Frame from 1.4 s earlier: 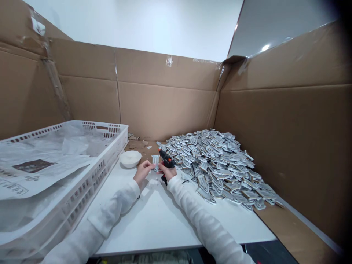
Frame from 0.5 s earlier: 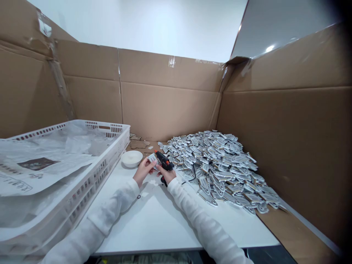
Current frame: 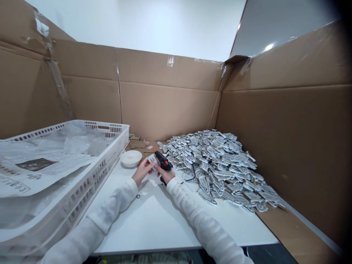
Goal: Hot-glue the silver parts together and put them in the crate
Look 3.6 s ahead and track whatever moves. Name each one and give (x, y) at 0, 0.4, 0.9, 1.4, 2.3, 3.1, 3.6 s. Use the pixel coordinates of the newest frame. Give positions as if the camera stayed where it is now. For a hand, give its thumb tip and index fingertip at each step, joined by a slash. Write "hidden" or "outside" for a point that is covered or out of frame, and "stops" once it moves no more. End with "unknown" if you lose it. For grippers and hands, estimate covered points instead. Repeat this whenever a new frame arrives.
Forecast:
left hand: (156, 161)/(155, 162) (157, 161)/(154, 162) (153, 158)/(150, 161) (153, 159)/(150, 162) (152, 160)/(149, 160) (150, 161)/(149, 157) (151, 160)/(147, 160)
right hand: (155, 165)/(157, 165) (158, 163)/(158, 167) (159, 163)/(159, 166) (159, 162)/(159, 168) (160, 161)/(162, 164) (157, 165)/(161, 171) (157, 165)/(160, 172)

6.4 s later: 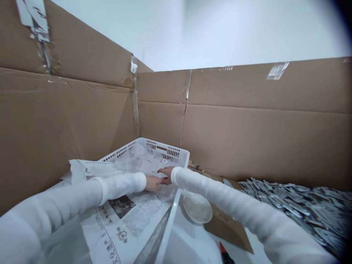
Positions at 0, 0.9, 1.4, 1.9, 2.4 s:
printed newspaper sheet: (121, 211) (121, 211) (121, 211) (126, 197) (148, 166)
left hand: (159, 185)/(165, 180) (157, 166)/(157, 159) (133, 160)/(143, 155) (84, 192)/(96, 188) (129, 159)/(133, 157)
right hand: (167, 185)/(159, 176) (173, 183)/(167, 174) (158, 182)/(151, 168) outside/(115, 250) (171, 156)/(165, 156)

